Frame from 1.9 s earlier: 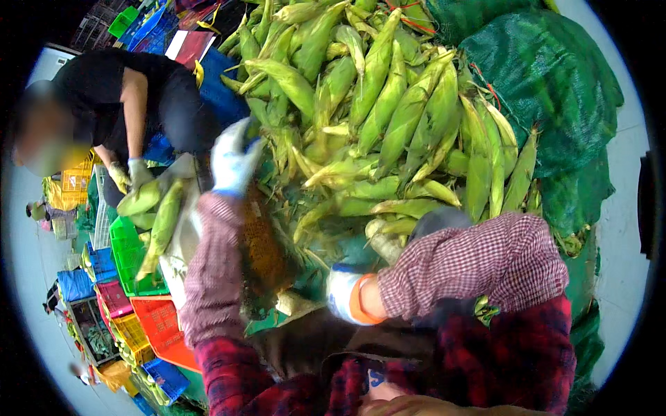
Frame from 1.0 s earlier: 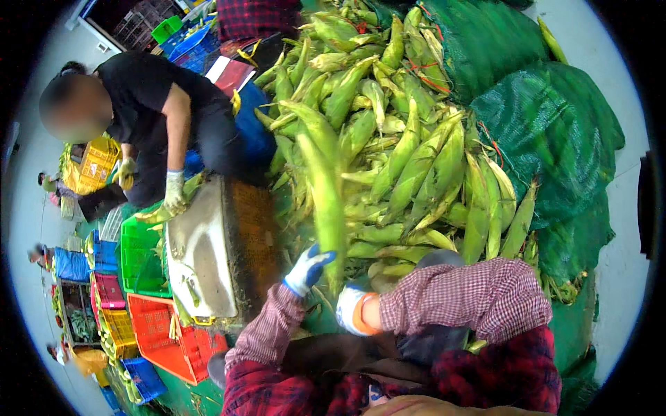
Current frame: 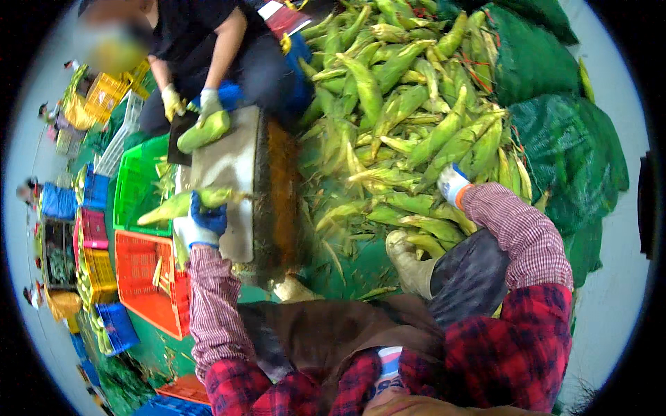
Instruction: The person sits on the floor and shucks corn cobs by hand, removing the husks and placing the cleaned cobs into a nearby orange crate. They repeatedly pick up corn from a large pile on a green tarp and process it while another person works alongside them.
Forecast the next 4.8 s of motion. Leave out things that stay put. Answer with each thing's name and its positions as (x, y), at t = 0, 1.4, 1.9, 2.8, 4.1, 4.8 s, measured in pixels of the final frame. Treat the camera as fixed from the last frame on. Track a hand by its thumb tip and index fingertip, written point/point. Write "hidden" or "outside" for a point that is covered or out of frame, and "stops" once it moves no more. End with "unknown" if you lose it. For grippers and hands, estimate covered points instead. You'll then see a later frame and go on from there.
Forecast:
green corn cob in husk: (189, 204) (224, 130) (224, 130) hidden hidden hidden
green corn cob in husk: (482, 153) (273, 164) (235, 179) (206, 136) (206, 136) hidden
green corn cob in husk: hidden hidden (491, 164) (359, 250) (245, 169) (224, 162)
green corn cob in husk: (505, 172) (505, 172) (505, 172) (505, 172) (499, 219) (326, 201)
left hand: (193, 194)/(204, 189) (260, 203)/(234, 161) (220, 205)/(208, 176) (303, 185)/(304, 158) (235, 191)/(217, 159) (295, 211)/(308, 174)
right hand: (446, 188)/(448, 186) (474, 151)/(469, 147) (469, 188)/(483, 194) (368, 281)/(361, 257) (489, 237)/(497, 227) (359, 213)/(356, 162)

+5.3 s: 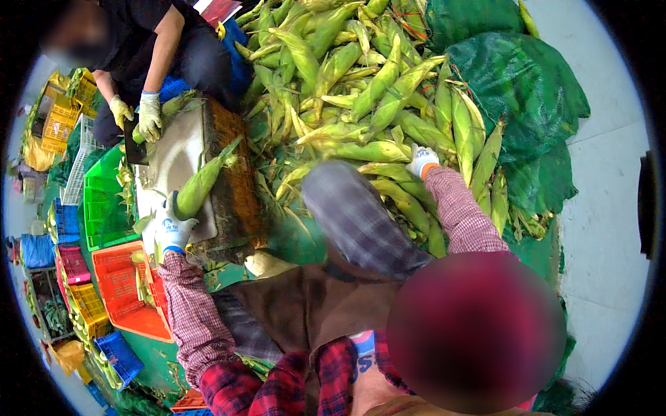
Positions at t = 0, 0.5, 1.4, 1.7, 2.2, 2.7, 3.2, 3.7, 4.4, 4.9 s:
green corn cob in husk: (199, 184) (191, 179) (145, 148) (145, 148) (145, 148) (145, 148) hidden hidden hidden hidden
green corn cob in husk: (377, 152) (383, 152) (132, 176) (166, 186) (211, 192) (178, 176) (160, 161) (141, 142) stops
green corn cob in husk: (462, 130) (462, 130) (462, 130) (462, 130) (477, 136) (432, 139) (188, 159) (122, 198) (207, 199) (198, 193)
green corn cob in husk: hidden hidden hidden hidden hidden hidden hidden hidden (428, 167) (429, 114)
left hand: (194, 222)/(174, 192) (184, 212)/(166, 183) (151, 182)/(134, 172) (172, 216)/(148, 192) (200, 222)/(187, 192) (171, 197)/(154, 173) (205, 159)/(205, 141) (150, 208)/(127, 199) (198, 228)/(185, 200) (185, 212)/(178, 192)
right hand: (407, 167)/(416, 146) (424, 179)/(424, 175) (398, 146)/(407, 133) (450, 187)/(467, 171) (457, 178)/(463, 185) (442, 203)/(438, 200) (299, 156)/(296, 119) (431, 190)/(443, 165) (431, 188)/(443, 160) (432, 137)/(448, 101)

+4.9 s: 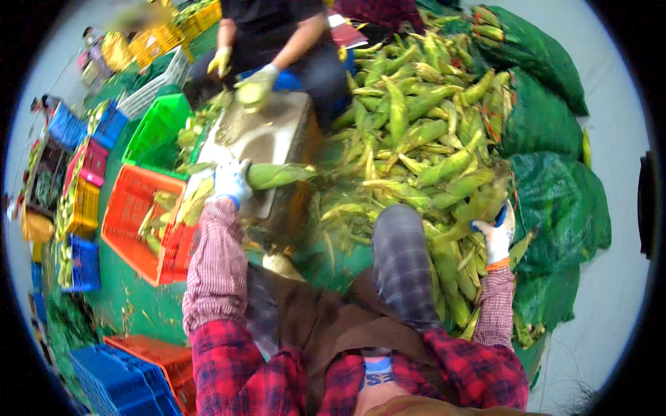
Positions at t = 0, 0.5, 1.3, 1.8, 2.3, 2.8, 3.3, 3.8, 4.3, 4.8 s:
green corn cob in husk: (271, 175) (239, 149) (260, 109) (260, 109) (260, 109) (260, 109) (260, 109) hidden hidden hidden
green corn cob in husk: (480, 204) (389, 136) (260, 180) (264, 181) (272, 179) (269, 170) (260, 136) (251, 98) stops
green corn cob in husk: (441, 250) (441, 250) (441, 250) (447, 261) (444, 264) (409, 180) (321, 168) (270, 175) stops
green corn cob in husk: hidden hidden (426, 269) (426, 269) (426, 269) (426, 269) (426, 269) (426, 269) (421, 262) (426, 243)
left hand: (245, 185)/(248, 164) (264, 151)/(234, 120) (242, 204)/(245, 170) (245, 204)/(245, 171) (247, 197)/(249, 169) (242, 185)/(247, 159) (295, 177)/(303, 138) (246, 201)/(246, 162) (243, 201)/(242, 162) (250, 199)/(246, 162)
right hand: (476, 223)/(498, 199) (393, 158)/(406, 136) (444, 256)/(458, 249) (449, 282)/(446, 277) (455, 290)/(453, 287) (433, 218)/(432, 208) (332, 187)/(338, 154) (432, 250)/(443, 243) (418, 285)/(438, 273) (435, 244)/(422, 245)

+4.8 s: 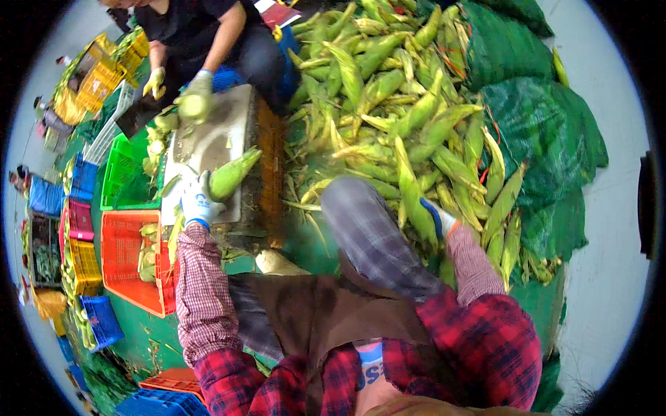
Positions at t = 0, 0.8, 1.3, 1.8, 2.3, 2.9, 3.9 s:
green corn cob in husk: (229, 177) (149, 195) stops
green corn cob in husk: (413, 200) (336, 157) (213, 160) (205, 171) (237, 167) (230, 175) (223, 196)
left hand: (223, 205)/(208, 170) (304, 171)/(315, 119) (217, 174)/(200, 147) (222, 192)/(199, 165) (223, 188)/(210, 164) (221, 202)/(208, 175) (215, 210)/(209, 186)
right hand: (424, 198)/(412, 202) (362, 167)/(351, 135) (372, 171)/(368, 163) (396, 175)/(394, 169) (401, 170)/(400, 165) (408, 184)/(408, 181) (418, 146)/(417, 153)

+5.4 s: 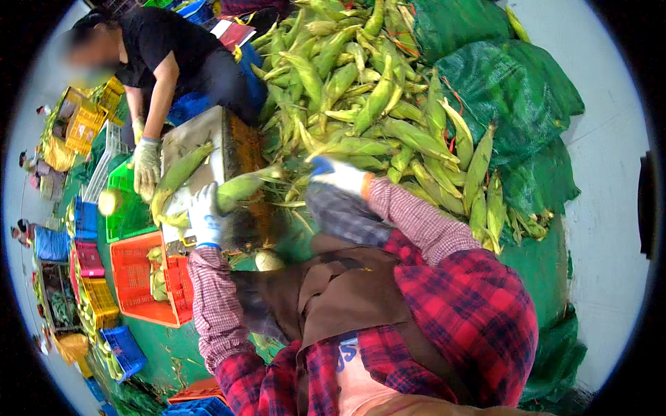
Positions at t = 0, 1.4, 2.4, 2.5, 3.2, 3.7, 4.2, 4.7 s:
green corn cob in husk: (235, 191) (239, 186) (239, 184) (239, 181) (243, 173) (239, 182) (229, 181) (210, 184)
green corn cob in husk: hidden (414, 117) (421, 115) (421, 113) (425, 104) (417, 111) (424, 113) (429, 126)
left hand: (220, 220)/(205, 193) (220, 221)/(206, 198) (220, 223)/(207, 197) (219, 223)/(207, 198) (218, 208)/(209, 192) (218, 220)/(206, 199) (208, 208)/(198, 195) (193, 201)/(185, 186)
right hand: (303, 186)/(304, 168) (422, 138)/(407, 133) (411, 143)/(414, 150) (405, 144)/(413, 148) (393, 124)/(408, 127) (383, 132)/(401, 132) (391, 135)/(408, 132) (414, 153)/(425, 151)

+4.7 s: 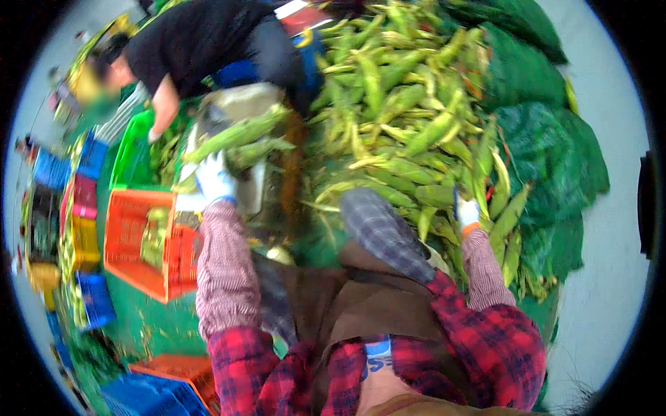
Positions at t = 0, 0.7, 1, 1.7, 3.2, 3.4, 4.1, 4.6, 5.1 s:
green corn cob in husk: (246, 156) (222, 157) stops
green corn cob in husk: (481, 175) (342, 169) (294, 163) (251, 174) (251, 173) (250, 172) (256, 172) stops
green corn cob in husk: hidden hidden (501, 269) hidden (469, 256) (445, 198) (445, 255) stops
green corn cob in husk: (512, 258) (512, 258) (512, 258) (512, 258) (512, 258) (512, 258) (502, 286) (490, 280) (496, 232)
left hand: (230, 169)/(227, 150) (299, 186)/(276, 134) (274, 183)/(273, 148) (232, 199)/(231, 163) (229, 200)/(229, 162) (231, 198)/(231, 161) (229, 198)/(232, 160) (230, 199)/(230, 162) (233, 196)/(235, 159)
right hand: (460, 196)/(469, 197) (412, 158)/(392, 155) (330, 150)/(316, 157) (491, 225)/(509, 234) (466, 252)/(464, 250) (447, 220)/(446, 212) (477, 297)/(482, 307) (473, 297)/(467, 309) (498, 261)/(483, 269)

